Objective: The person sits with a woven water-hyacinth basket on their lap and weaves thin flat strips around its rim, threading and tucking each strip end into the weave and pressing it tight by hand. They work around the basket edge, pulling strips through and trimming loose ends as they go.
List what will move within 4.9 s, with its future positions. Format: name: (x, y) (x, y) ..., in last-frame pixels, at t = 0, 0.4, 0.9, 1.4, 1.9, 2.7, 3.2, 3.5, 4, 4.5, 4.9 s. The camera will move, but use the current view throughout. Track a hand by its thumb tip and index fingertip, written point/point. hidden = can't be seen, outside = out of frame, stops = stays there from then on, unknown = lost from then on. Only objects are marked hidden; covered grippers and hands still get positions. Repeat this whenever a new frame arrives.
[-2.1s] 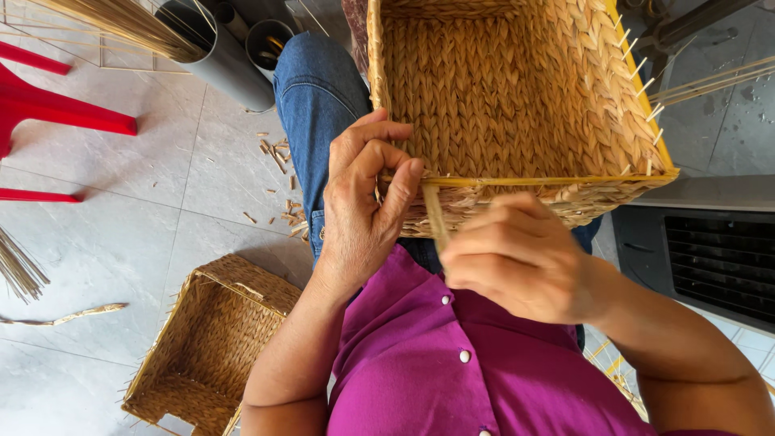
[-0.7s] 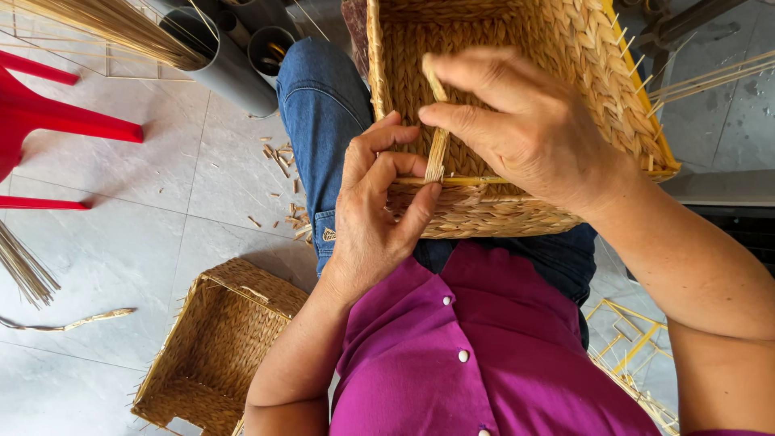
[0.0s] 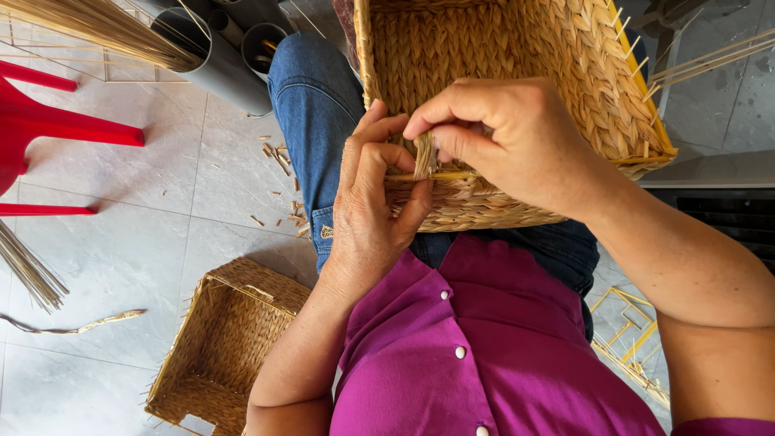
woven basket with yellow rim: (509, 94) (509, 92) (509, 87) (502, 73) (501, 67) (505, 90) stops
short water-hyacinth strip: (425, 153) (430, 163) (445, 195) (425, 159) (430, 146) (435, 163) (440, 169) (441, 171) (437, 176) (433, 163) (441, 164)
left hand: (424, 179)/(405, 163) (424, 178)/(412, 164) (425, 164)/(410, 153) (428, 182)/(426, 169) (426, 160)/(423, 163) (434, 192)/(419, 172) (436, 187)/(424, 171) (432, 190)/(424, 170) (431, 194)/(422, 171) (429, 168)/(424, 172) (430, 159)/(422, 164)
right hand: (430, 135)/(415, 126) (453, 161)/(434, 136) (457, 230)/(467, 221) (448, 158)/(456, 147) (442, 132)/(424, 120) (446, 149)/(437, 142) (451, 162)/(447, 150) (453, 168)/(448, 156) (452, 174)/(450, 173) (448, 169)/(451, 166) (454, 181)/(469, 166)

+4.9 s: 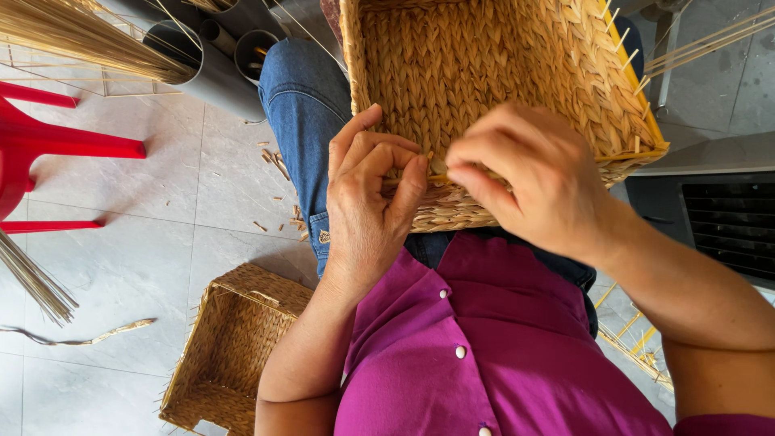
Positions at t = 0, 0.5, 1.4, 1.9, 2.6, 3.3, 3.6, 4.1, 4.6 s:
short water-hyacinth strip: (431, 165) (436, 167) (432, 169) (427, 170) (448, 194) (457, 167) (440, 142) (436, 168) (437, 170)
left hand: (420, 160)/(413, 166) (424, 158)/(414, 163) (424, 160)/(411, 160) (434, 190)/(421, 193) (423, 185)/(416, 170) (435, 186)/(433, 168) (437, 168)/(424, 169) (434, 189)/(422, 169) (437, 188)/(417, 168)
right hand: (445, 181)/(459, 166) (442, 190)/(452, 184) (438, 166)/(451, 162) (440, 168)/(448, 168) (463, 173)/(453, 166) (448, 164)/(462, 162) (472, 129)/(455, 120) (446, 157)/(436, 149) (444, 166)/(443, 160)

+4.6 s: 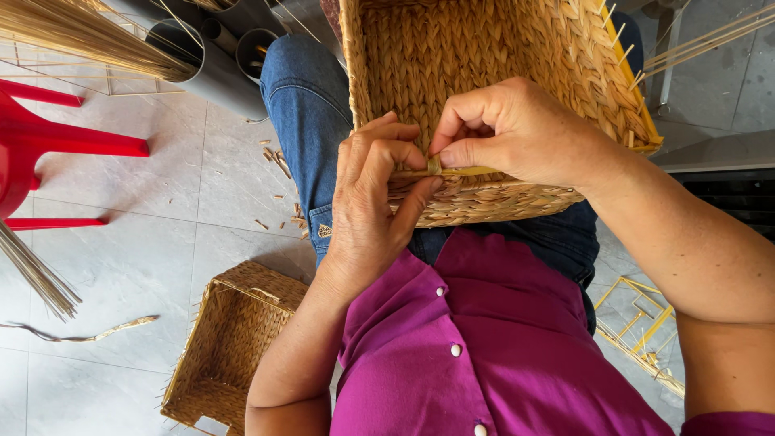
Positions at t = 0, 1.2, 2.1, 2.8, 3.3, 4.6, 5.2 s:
woven basket with yellow rim: (489, 85) (488, 90) (489, 86) (487, 78) (487, 72) (468, 70) (475, 58)
short water-hyacinth strip: (434, 165) (430, 168) (452, 173) (458, 182) (444, 167) hidden hidden
left hand: (434, 182)/(414, 161) (423, 182)/(409, 157) (441, 165)/(442, 157) (442, 165)/(436, 162) (430, 173)/(438, 164) (413, 228)/(409, 217) (426, 214)/(424, 204)
right hand: (441, 161)/(440, 154) (436, 164)/(437, 168) (458, 178)/(469, 171) (462, 188)/(471, 169) (452, 162)/(461, 158) outside outside

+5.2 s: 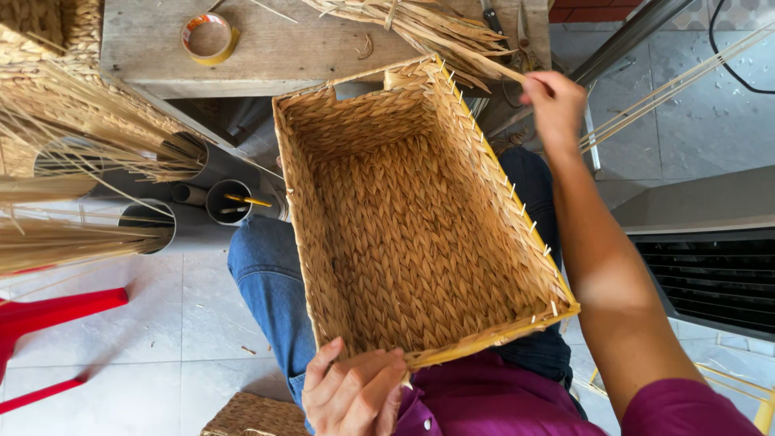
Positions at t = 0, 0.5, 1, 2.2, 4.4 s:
woven basket with yellow rim: (414, 220) (416, 244) (416, 265) (418, 266) (419, 270)
short water-hyacinth strip: hidden (427, 393) (416, 366) (419, 366) hidden
long water-hyacinth strip: (484, 62) (532, 202) (569, 308) (544, 341) (441, 249)
left hand: (399, 374)/(395, 366) (419, 392)/(414, 384) (387, 347)/(378, 321) (405, 337)/(398, 336) (409, 336)/(405, 331)
right hand: (520, 63)/(520, 58) (726, 212)/(720, 207) outside (662, 298)/(683, 288) (457, 181)/(443, 195)

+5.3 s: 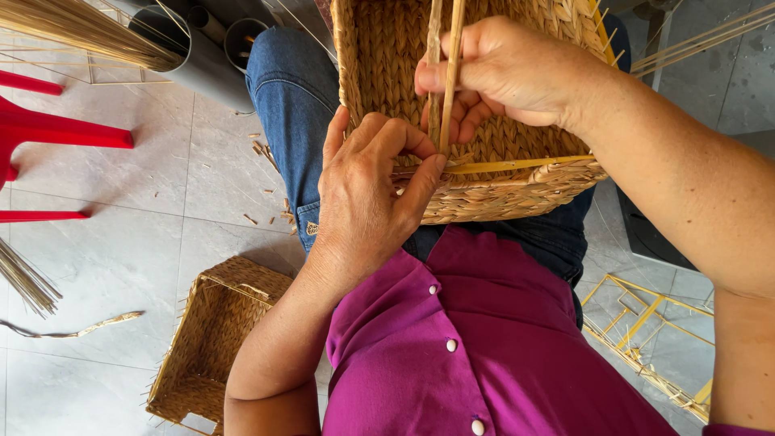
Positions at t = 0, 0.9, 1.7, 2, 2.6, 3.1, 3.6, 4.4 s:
long water-hyacinth strip: (452, 67) (441, 71) (439, 72) (431, 73) (453, 80) (461, 83) (444, 78) (473, 256)
left hand: (439, 158)/(420, 159) (422, 184)/(421, 167) (424, 183)/(412, 156) (420, 184)/(415, 157) (421, 184)/(416, 163) (418, 179)/(404, 157) (444, 163)/(431, 155) (437, 157)/(421, 163)
right hand: (425, 72)/(425, 90) (423, 111)/(418, 112) (425, 113)/(419, 116) (422, 122)/(411, 127) (432, 143)/(423, 135) (432, 163)/(422, 158) (442, 142)/(428, 145) (539, 361)/(552, 358)

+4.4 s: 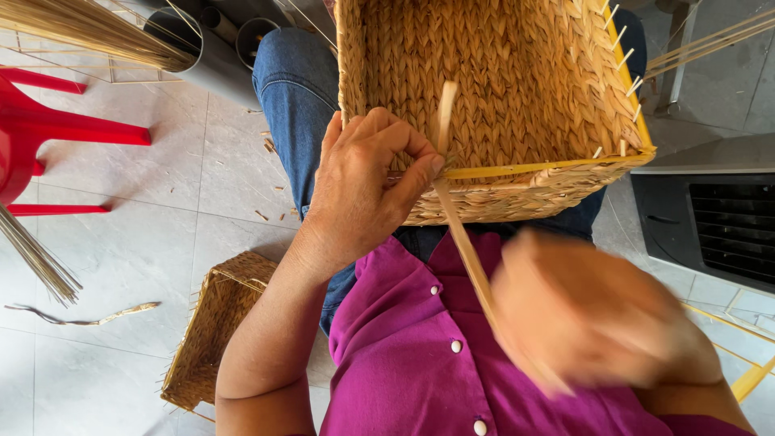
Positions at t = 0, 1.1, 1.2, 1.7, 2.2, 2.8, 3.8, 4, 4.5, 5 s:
long water-hyacinth strip: (470, 260) (537, 65) (499, 63) (467, 128) (473, 133) (473, 166) (539, 215) (525, 219) (487, 196) (471, 191)
left hand: (438, 159)/(422, 165) (450, 161)/(441, 156) (452, 164)/(436, 164) (451, 150)/(433, 148) (443, 179)/(441, 163) (456, 174)/(448, 161) (445, 174)/(449, 151) (446, 174)/(449, 153) (443, 173)/(446, 148) (454, 167)/(447, 151)
right hand: (531, 370)/(545, 368) (678, 22)/(625, 36) outside/(616, 6) (489, 211)/(491, 141) (475, 192)/(465, 176) (477, 196)/(471, 194) (612, 259)/(606, 237) (602, 213)/(628, 193) (466, 173)/(475, 176) (475, 205)/(488, 195)

